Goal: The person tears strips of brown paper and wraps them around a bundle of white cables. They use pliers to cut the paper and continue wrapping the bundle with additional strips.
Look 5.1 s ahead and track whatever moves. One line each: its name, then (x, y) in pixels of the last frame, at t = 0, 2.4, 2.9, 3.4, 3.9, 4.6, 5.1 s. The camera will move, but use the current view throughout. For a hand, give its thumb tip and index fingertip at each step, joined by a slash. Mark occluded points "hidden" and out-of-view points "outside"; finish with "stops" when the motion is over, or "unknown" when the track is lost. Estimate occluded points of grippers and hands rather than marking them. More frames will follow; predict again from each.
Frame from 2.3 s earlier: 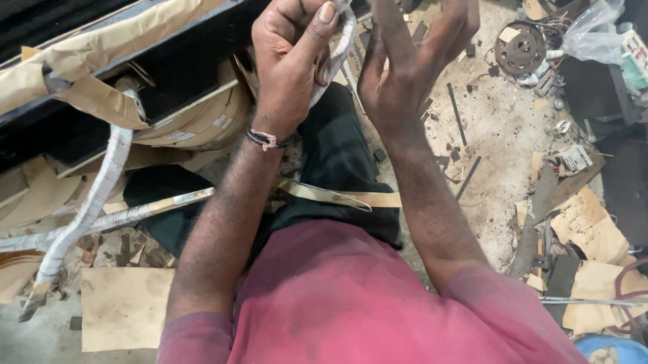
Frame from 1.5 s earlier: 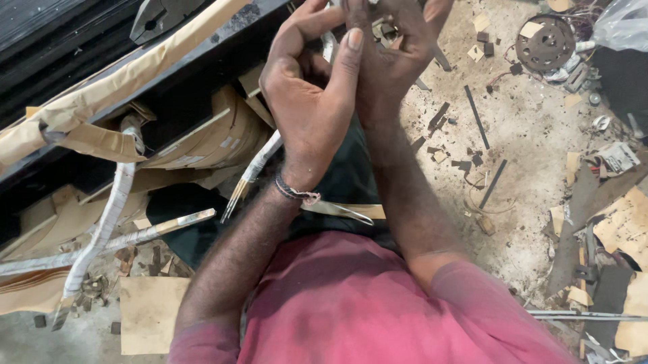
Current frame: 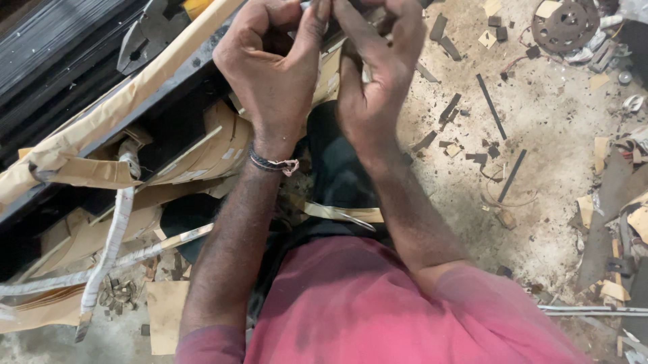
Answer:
brown paper strip: (349, 214) (349, 214) (349, 214) (349, 214) (349, 214) (362, 226) (479, 204)
white wrapped cable bundle: hidden (316, 69) (308, 84) (311, 86) (293, 113) (265, 157) (265, 157)
left hand: (318, 3)/(303, 15) (305, 18)/(294, 49) (306, 18)/(274, 22) (302, 28)/(296, 48) unknown
right hand: (351, 44)/(344, 5) (343, 48)/(345, 48) (321, 15)/(315, 27) (383, 55)/(390, 59) (334, 207)/(339, 188) (395, 230)/(393, 196) (560, 173)/(588, 132)

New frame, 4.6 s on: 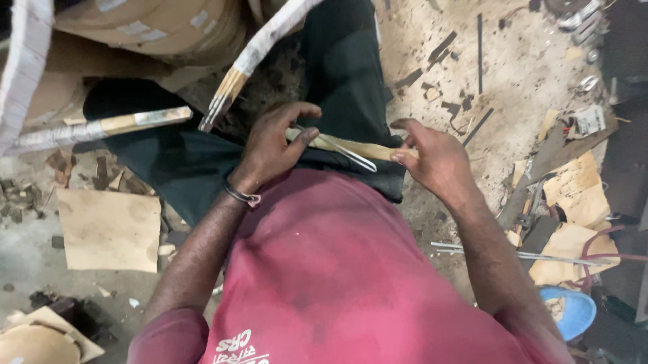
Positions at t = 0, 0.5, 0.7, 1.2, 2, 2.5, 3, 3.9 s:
brown paper strip: (359, 149) (527, 139) (543, 117) (561, 101) outside outside outside outside
white wrapped cable bundle: (265, 40) (265, 40) (265, 40) (265, 40) (242, 53) (228, 61) (275, 22) (261, 31)
left hand: (318, 133)/(316, 110) (399, 150)/(406, 115) (414, 153)/(423, 112) (403, 104)/(413, 79) outside outside outside outside
right hand: (391, 159)/(398, 121) (623, 115)/outside outside (647, 112)/outside outside outside outside outside

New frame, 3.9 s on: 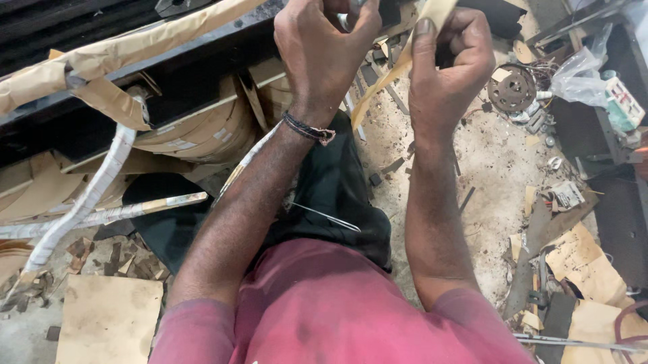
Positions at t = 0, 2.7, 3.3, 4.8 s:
brown paper strip: (407, 59) hidden (299, 63) (321, 51)
white wrapped cable bundle: (263, 143) (257, 147) (264, 143) (247, 152)
left hand: outside/(350, 11) (352, 12)/(337, 34) (353, 22)/(341, 35) (329, 10)/outside

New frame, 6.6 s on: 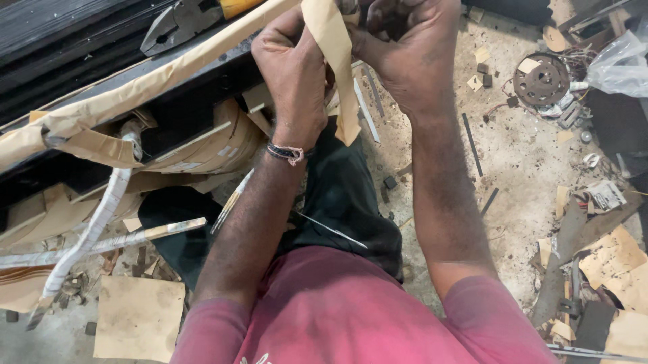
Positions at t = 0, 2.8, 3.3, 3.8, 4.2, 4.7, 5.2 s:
brown paper strip: (332, 40) hidden hidden (452, 111) (241, 103) (247, 72) (259, 46)
white wrapped cable bundle: (246, 180) (252, 170) (269, 159) (286, 150) (275, 157) (253, 177) (249, 182)
left hand: (319, 12)/(332, 14) (357, 23)/(358, 25) (367, 26)/(366, 26) (373, 20)/(379, 26) outside outside outside/(358, 7)

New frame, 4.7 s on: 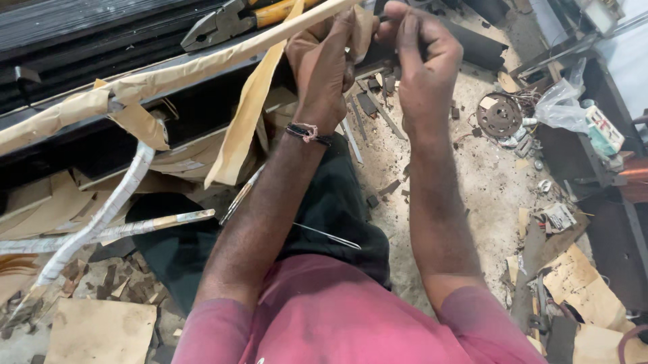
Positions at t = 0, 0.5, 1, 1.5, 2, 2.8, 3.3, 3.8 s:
brown paper strip: (258, 81) (273, 59) outside (384, 18) (414, 19) (262, 66) (272, 89) (268, 75)
white wrapped cable bundle: (256, 175) (254, 178) (255, 179) (262, 170) (279, 156) (269, 163) (289, 148) (279, 156)
left hand: (347, 12)/(354, 27) (345, 13)/(357, 34) (382, 29)/(383, 13) (376, 27)/(371, 24) (383, 21)/(366, 13) (366, 14)/(371, 20) (353, 24)/(338, 15) (341, 22)/(345, 36)
right hand: (405, 18)/(389, 14) (389, 4)/(378, 10) (403, 3)/outside (423, 2)/outside (440, 47)/(475, 32) (401, 65)/(401, 58) (356, 29)/(354, 24) (357, 30)/(367, 19)

